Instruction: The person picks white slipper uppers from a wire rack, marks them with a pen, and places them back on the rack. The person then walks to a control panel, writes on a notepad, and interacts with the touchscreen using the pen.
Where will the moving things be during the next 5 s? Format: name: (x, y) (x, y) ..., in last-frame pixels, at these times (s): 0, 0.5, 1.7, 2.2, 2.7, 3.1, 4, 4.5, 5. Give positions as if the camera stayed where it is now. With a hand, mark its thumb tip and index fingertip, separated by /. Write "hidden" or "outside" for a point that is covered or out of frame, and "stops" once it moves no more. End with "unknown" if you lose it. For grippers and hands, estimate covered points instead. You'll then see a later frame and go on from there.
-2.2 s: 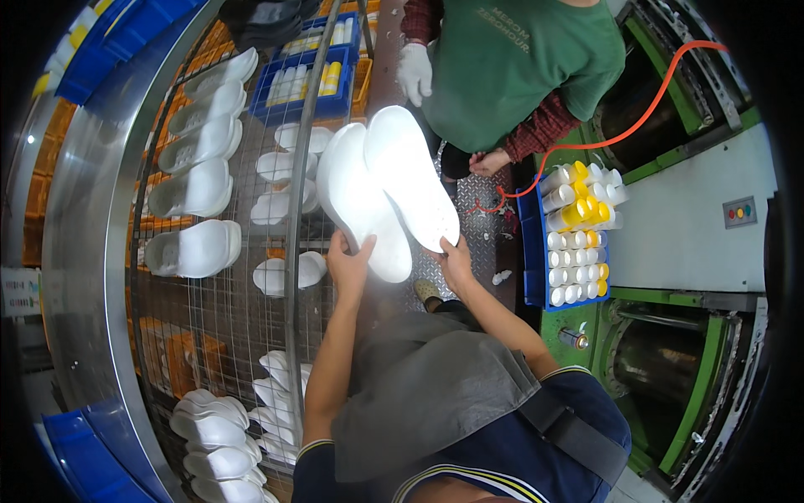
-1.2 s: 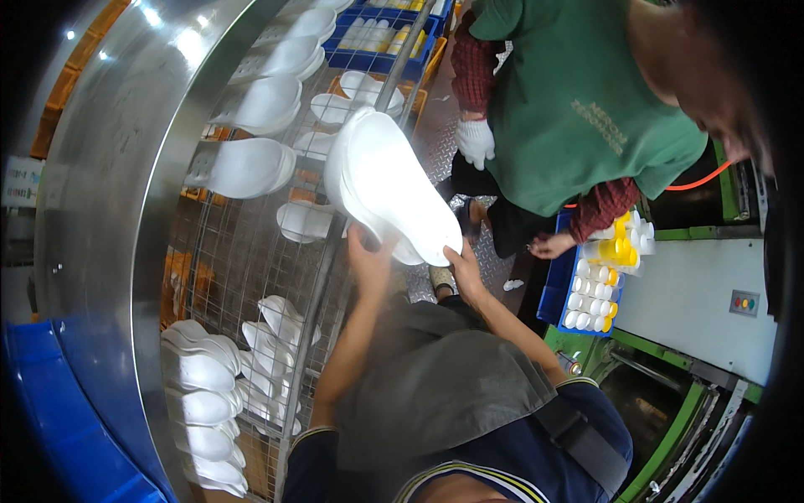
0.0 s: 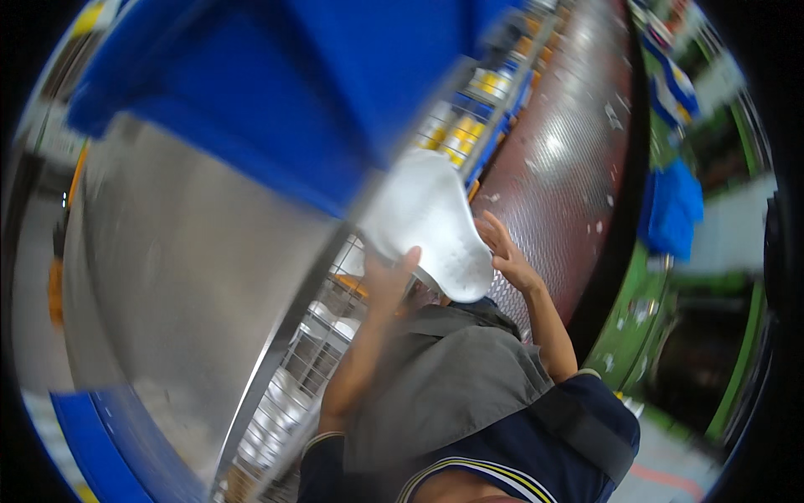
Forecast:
white slipper sole: (430, 224) (417, 261) (352, 298) stops
white slipper sole: (412, 236) (422, 285) (365, 300) stops
dark red pen: hidden hidden hidden hidden hidden (582, 132) (604, 150) stops
left hand: (417, 249)/(389, 222) (408, 330)/(377, 322) (549, 333)/(548, 331) (574, 336)/(569, 339) (595, 226)/(592, 239) (591, 211)/(590, 214) (609, 229)/(601, 224) (605, 225)/(599, 221) (623, 253)/(624, 250)
right hand: (492, 262)/(485, 216) (442, 257)/(420, 238) (415, 297)/(413, 290) unknown

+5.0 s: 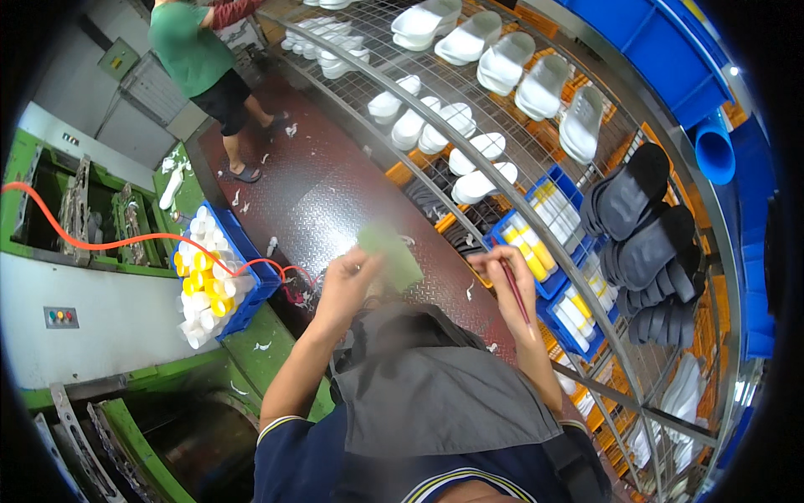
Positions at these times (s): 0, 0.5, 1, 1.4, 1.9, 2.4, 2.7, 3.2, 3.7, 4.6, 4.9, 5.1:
stacked pair of white slipper soles: (485, 182) (485, 182) (485, 182) (485, 182) (485, 182) (485, 182) (485, 182) (485, 182) (485, 182) (482, 194) (457, 213) (398, 222)
dark red pen: (516, 293) (470, 320) (509, 307) (474, 248) (472, 170) (475, 149) (472, 152) (468, 160) (461, 214) (451, 251) (449, 259) (448, 264)
light green notepad: (389, 257) (420, 276) (437, 299) (416, 232) (420, 156) (412, 141) (411, 140) (411, 144) (407, 167) (384, 303) (381, 269) (371, 251)
left hand: (388, 262)/(389, 276) (405, 239)/(424, 236) (420, 260)/(433, 257) (405, 211)/(420, 215) (408, 124)/(434, 138) (395, 109)/(426, 122) (393, 108)/(425, 120) (394, 111)/(425, 123) (407, 149)/(421, 153) (381, 292)/(384, 296) (378, 262)/(385, 264) (381, 249)/(388, 252)
right hand: (487, 263)/(487, 258) (438, 288)/(448, 271) (451, 279)/(449, 278) (422, 217)/(436, 225) (423, 143)/(434, 146) (421, 128)/(431, 131) (419, 128)/(429, 129) (424, 128)/(434, 134) (429, 178)/(431, 184) (478, 206)/(479, 211) (460, 248)/(463, 248) (429, 262)/(443, 254)

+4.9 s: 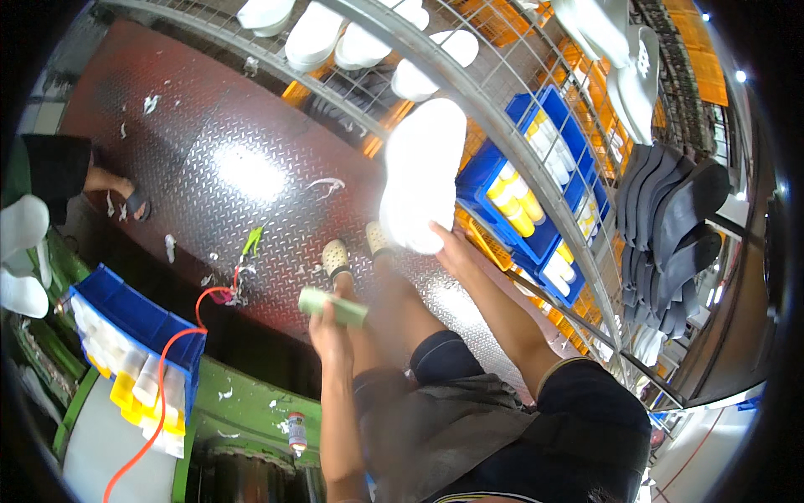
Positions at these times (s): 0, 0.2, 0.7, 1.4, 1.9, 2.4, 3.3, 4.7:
stacked pair of white slipper soles: (422, 176) (346, 248) (265, 301) (277, 293) (305, 279) (363, 255) (389, 239) (352, 249)
dark red pen: (440, 291) (432, 283) (397, 381) (395, 394) (396, 394) (400, 363) (436, 331) (413, 349)
light green notepad: (333, 307) (305, 273) hidden hidden hidden hidden hidden hidden
left hand: (326, 301)/(334, 292) (321, 271)/(329, 263) (284, 283)/(304, 252) (308, 270)/(326, 251) (324, 255)/(344, 244) (377, 245)/(395, 245) (385, 240)/(399, 241) (349, 245)/(369, 238)
right hand: (430, 223)/(429, 213) (404, 287)/(420, 264) (352, 377)/(384, 330) (352, 395)/(384, 353) (357, 402)/(379, 352) (375, 355)/(402, 307) (415, 318)/(442, 278) (389, 339)/(415, 293)

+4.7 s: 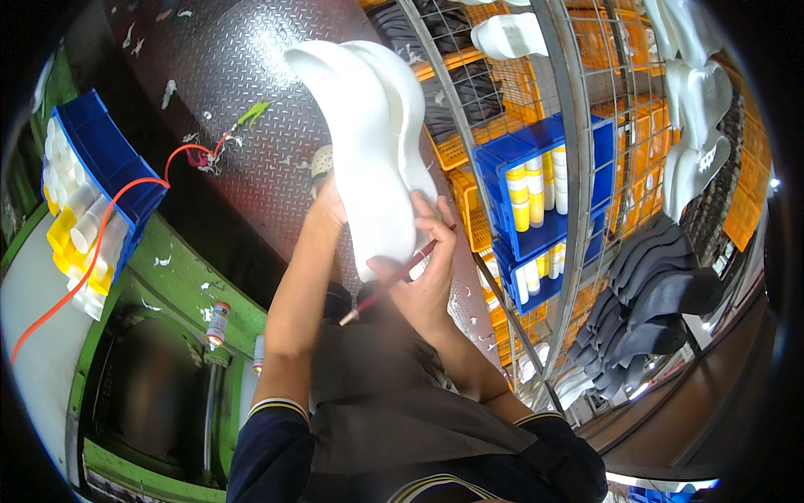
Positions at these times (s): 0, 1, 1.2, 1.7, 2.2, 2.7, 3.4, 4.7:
stacked pair of white slipper soles: (374, 148) (500, 115) (514, 90) stops
dark red pen: (389, 282) hidden hidden (479, 241) outside outside outside (540, 482)
light green notepad: hidden (314, 186) (301, 209) (327, 219) (347, 456) outside outside (397, 476)
left hand: (360, 149)/(383, 151) (319, 173)/(324, 170) (305, 196)/(309, 196) (333, 211)/(338, 190) (297, 476)/(370, 412) outside outside outside/(453, 429)
right hand: (367, 259)/(420, 223) (491, 145)/(493, 137) (509, 105)/(502, 106) (472, 197)/(431, 200) outside/(381, 497) outside outside (529, 485)/(535, 471)

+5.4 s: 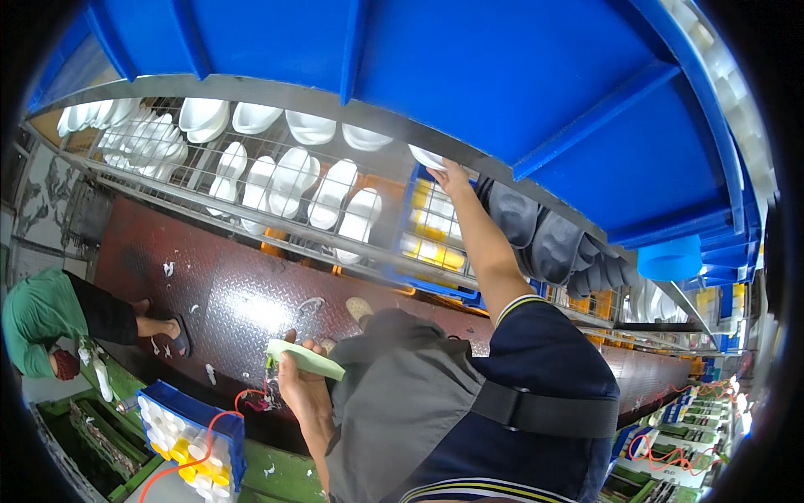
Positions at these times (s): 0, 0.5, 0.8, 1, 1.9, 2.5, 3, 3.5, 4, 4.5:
stacked pair of white slipper soles: (440, 160) (379, 173) (286, 252) (275, 259) (432, 147) (424, 148) stops
dark red pen: (429, 292) (447, 243) (406, 305) (400, 311) hidden hidden hidden hidden hidden hidden
light green notepad: (305, 360) (293, 334) (278, 305) (272, 308) (288, 342) (283, 359) stops
left hand: (279, 352)/(289, 333) (270, 324)/(282, 308) (253, 302)/(263, 280) (246, 304)/(253, 284) (263, 336)/(276, 320) (260, 359)/(266, 340) stops
right hand: (447, 150)/(443, 152) (432, 218)/(446, 201) (392, 265)/(402, 231) (387, 273)/(394, 235) (450, 167)/(438, 174) (377, 138)/(385, 137) (363, 163)/(386, 157) (381, 154)/(373, 158) (376, 152)/(377, 159) (392, 132)/(388, 141)

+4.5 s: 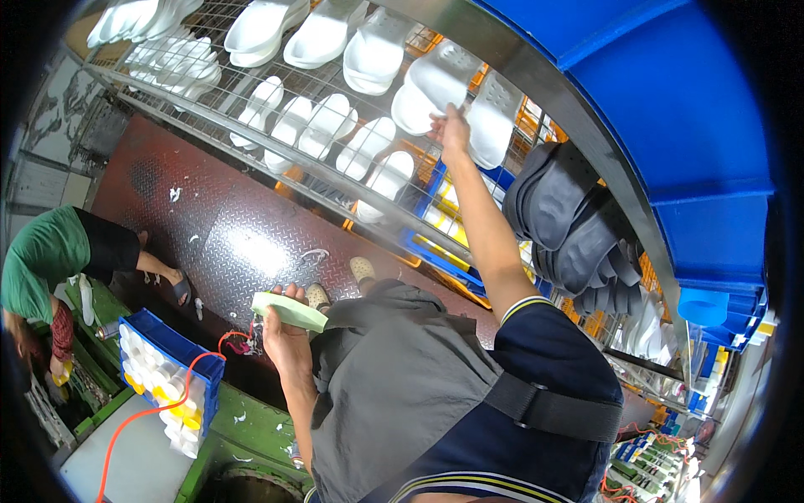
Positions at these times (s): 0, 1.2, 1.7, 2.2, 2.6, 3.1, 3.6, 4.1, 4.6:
stacked pair of white slipper soles: (435, 87) (217, 301) (188, 321) (200, 318) (211, 315) (273, 282) (283, 274) (293, 271) (378, 126)
dark red pen: hidden (386, 337) (377, 368) (370, 370) (365, 376) (371, 279) (365, 276) (379, 271) (468, 215)
light green notepad: (290, 311) hidden hidden hidden hidden hidden hidden hidden (287, 291)
left hand: (266, 307)/(277, 288) (247, 269)/(248, 246) (234, 276)/(243, 248) (246, 277)/(257, 251) (250, 273)/(262, 247) (278, 266)/(289, 251) (281, 267)/(292, 252) (284, 272)/(295, 257) (262, 285)/(279, 268)
right hand: (449, 103)/(441, 110) (354, 317)/(364, 250) (338, 354)/(337, 284) (341, 376)/(339, 284) (333, 381)/(331, 280) (326, 275)/(331, 234) (318, 276)/(339, 236) (336, 278)/(349, 244) (430, 201)/(420, 180)

